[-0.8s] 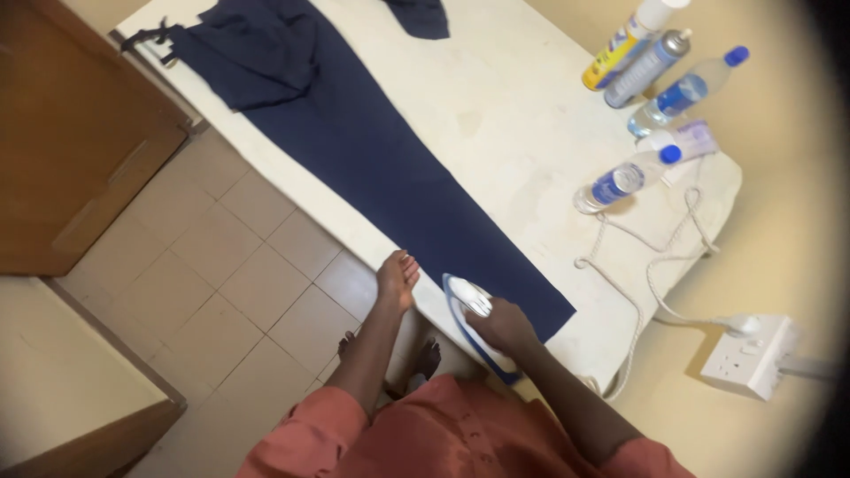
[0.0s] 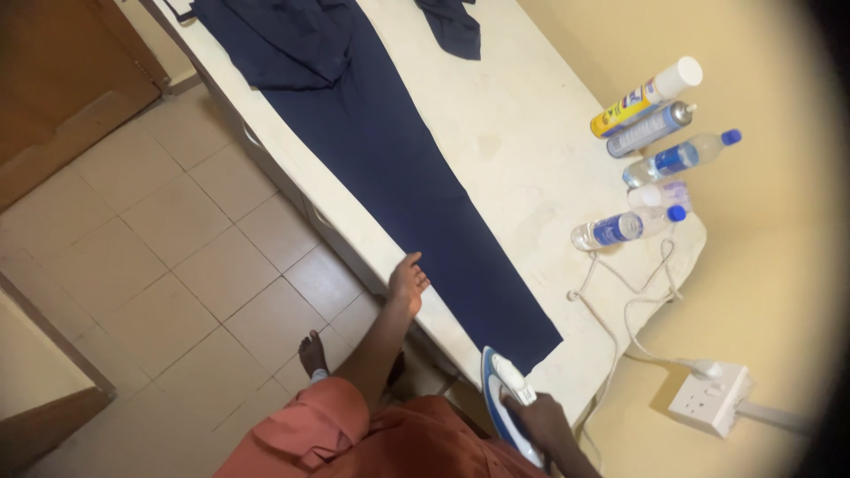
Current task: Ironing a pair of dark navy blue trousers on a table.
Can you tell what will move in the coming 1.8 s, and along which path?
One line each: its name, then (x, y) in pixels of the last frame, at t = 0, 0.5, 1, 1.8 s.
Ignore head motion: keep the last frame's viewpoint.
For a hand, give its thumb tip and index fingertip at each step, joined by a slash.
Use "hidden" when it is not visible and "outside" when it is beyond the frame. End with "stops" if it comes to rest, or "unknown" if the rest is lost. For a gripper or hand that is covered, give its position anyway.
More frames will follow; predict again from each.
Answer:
blue and white clothes iron: (511, 405) (493, 359) (437, 277) (489, 355)
left hand: (417, 254)/(411, 263) (346, 203)/(349, 206) (338, 157)/(329, 142) (409, 218)/(396, 176)
right hand: (505, 398)/(522, 420) (479, 347)/(491, 347) (426, 269)/(440, 277) (477, 348)/(499, 361)

